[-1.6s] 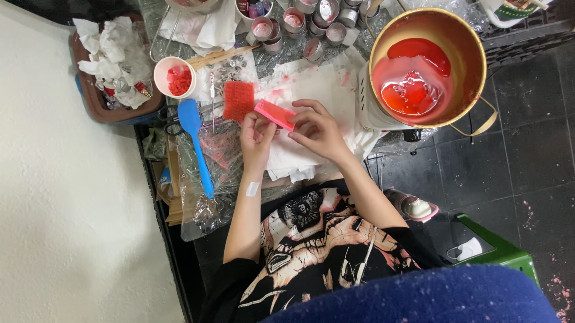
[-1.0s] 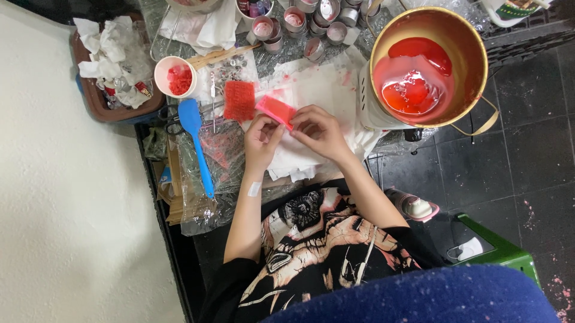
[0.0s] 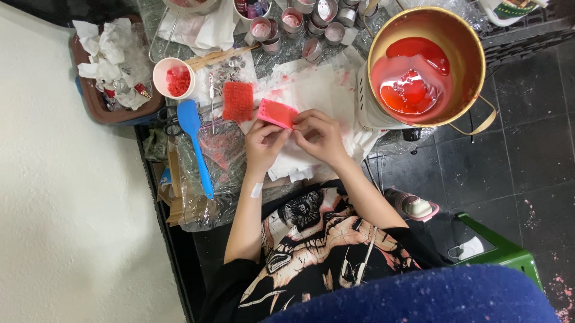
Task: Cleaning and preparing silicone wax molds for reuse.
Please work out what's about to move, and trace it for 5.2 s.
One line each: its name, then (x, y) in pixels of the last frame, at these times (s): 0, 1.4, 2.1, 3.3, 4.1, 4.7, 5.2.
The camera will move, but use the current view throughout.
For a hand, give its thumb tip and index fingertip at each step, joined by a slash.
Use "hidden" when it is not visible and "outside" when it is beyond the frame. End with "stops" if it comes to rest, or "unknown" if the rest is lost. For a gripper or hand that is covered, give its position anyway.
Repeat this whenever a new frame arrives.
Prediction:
pink silicone mold with red wax: (277, 113) (277, 113) (266, 129) (249, 145) stops
slim metal scraping tool: hidden hidden hidden (362, 144) (474, 115) (478, 102) (474, 106)
left hand: (288, 131)/(286, 128) (284, 126)/(280, 127) (266, 138)/(264, 132) (361, 157)/(354, 148) (365, 94)/(372, 82) (367, 111)/(369, 103) (366, 112)/(367, 104)
right hand: (295, 132)/(298, 129) (435, 106)/(440, 100) (396, 123)/(398, 120) (374, 135)/(356, 129) (481, 128)/(485, 124) (491, 112)/(490, 105) (486, 117)/(478, 116)

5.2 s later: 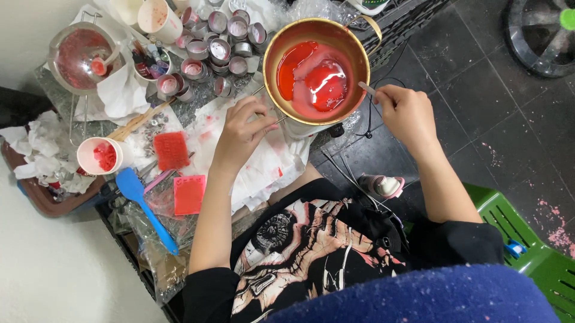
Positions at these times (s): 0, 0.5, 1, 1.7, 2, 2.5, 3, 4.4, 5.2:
slim metal scraping tool: (368, 89) (358, 99) (341, 110) (353, 98) (351, 110) (350, 81) (375, 81) (365, 75) (351, 109)
right hand: (381, 95)/(376, 96) (369, 104)/(366, 110) (350, 113)/(349, 120) (353, 110)/(358, 100) (346, 117)/(349, 104) (354, 93)/(353, 82) (381, 89)/(379, 86) (370, 84)/(372, 75) (356, 112)/(356, 110)

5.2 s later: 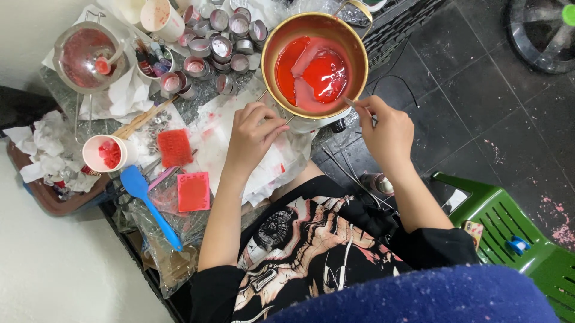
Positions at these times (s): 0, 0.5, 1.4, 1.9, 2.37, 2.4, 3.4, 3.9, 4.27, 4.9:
pink silicone mold with red wax: (193, 192) (193, 192) (193, 192) (193, 192) (197, 189) (198, 190) (195, 171) (208, 166) stops
slim metal scraping tool: (353, 104) (344, 106) (348, 78) (335, 76) (321, 53) (318, 54) (199, 150) (158, 183) stops
left hand: (288, 130)/(283, 123) (287, 130)/(282, 124) (286, 131)/(282, 124) (280, 147)/(263, 117) (210, 189)/(180, 182) (210, 189)/(181, 182) (190, 171)/(187, 163) (207, 166)/(204, 161) stops
right hand: (358, 108)/(358, 105) (350, 108)/(352, 109) (339, 82)/(342, 72) (337, 83)/(342, 70) (341, 66)/(335, 55) (341, 66)/(332, 54) (214, 157)/(204, 152) (230, 155)/(226, 152) (226, 155)/(225, 149) (224, 153)/(219, 146)

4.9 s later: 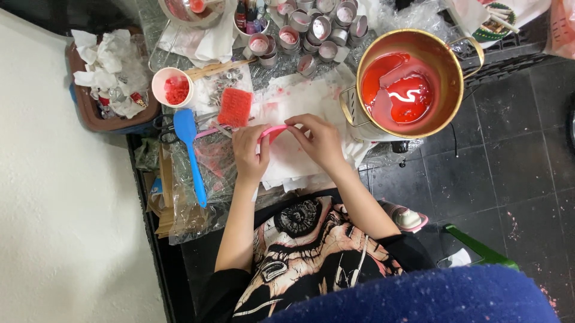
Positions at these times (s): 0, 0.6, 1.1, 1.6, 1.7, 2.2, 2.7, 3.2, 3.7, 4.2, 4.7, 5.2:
pink silicone mold with red wax: (273, 132) (276, 130) (276, 130) (276, 127) (276, 127) (260, 131) (253, 139) (255, 138) (259, 141) (262, 134) (265, 139) (270, 142)
left hand: (267, 134)/(267, 126) (272, 134)/(272, 127) (272, 133)/(271, 125) (270, 132)/(271, 124) (270, 132)/(270, 124) (249, 131)/(241, 122) (245, 131)/(241, 118) (254, 134)/(244, 117) (260, 137)/(250, 118) (263, 140)/(251, 115) (268, 144)/(255, 117) (272, 146)/(260, 120)
right hand: (290, 129)/(290, 120) (290, 127)/(292, 122) (290, 127)/(293, 122) (316, 147)/(315, 144) (348, 133)/(349, 130) (413, 97)/(418, 91) (409, 103)/(424, 71) (284, 158)/(284, 150) (281, 158)/(281, 153) (397, 109)/(392, 109) (290, 150)/(291, 149) (295, 144)/(299, 134)

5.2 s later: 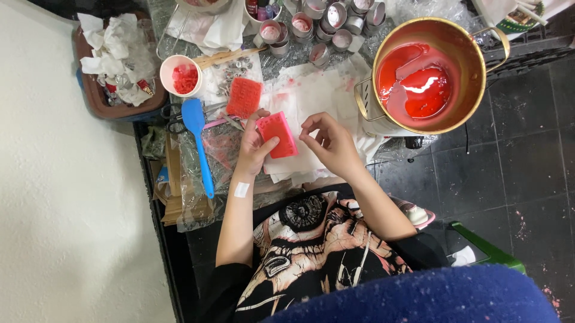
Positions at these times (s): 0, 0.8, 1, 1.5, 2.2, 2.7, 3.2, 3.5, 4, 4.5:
pink silicone mold with red wax: (278, 135) (260, 131) (258, 128) (272, 121) (293, 121) (291, 122) (287, 132) (284, 135) (284, 136) (289, 128)
left hand: (278, 139)/(267, 112) (258, 134)/(254, 108) (253, 125)/(254, 107) (263, 127)/(257, 108) (271, 131)/(272, 122) (271, 132)/(272, 122) (274, 133)/(274, 119) (277, 135)/(276, 123) (276, 136)/(275, 125) (269, 128)/(270, 118)
right hand: (303, 138)/(308, 128) (429, 90)/(449, 69) (398, 100)/(407, 93) (293, 134)/(294, 121) (316, 114)/(309, 113) (314, 115)/(307, 108) (311, 120)/(306, 120) (306, 124)/(301, 123) (307, 125)/(305, 127) (313, 116)/(308, 115)

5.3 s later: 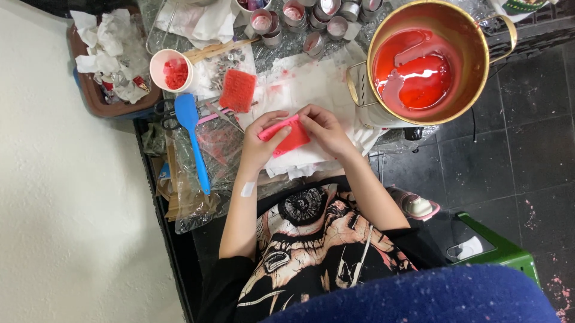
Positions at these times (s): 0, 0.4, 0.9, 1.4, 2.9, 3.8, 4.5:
left hand: (289, 130)/(287, 114) (287, 130)/(281, 113) (286, 129)/(280, 116) (286, 129)/(280, 120) (289, 134)/(283, 118) (287, 134)/(281, 116) (285, 136)/(284, 126)
right hand: (303, 118)/(300, 122) (298, 120)/(296, 124) (298, 119)/(295, 120) (297, 117)/(294, 121) (294, 121)/(292, 123) (295, 124)/(291, 122) (293, 126)/(291, 124)

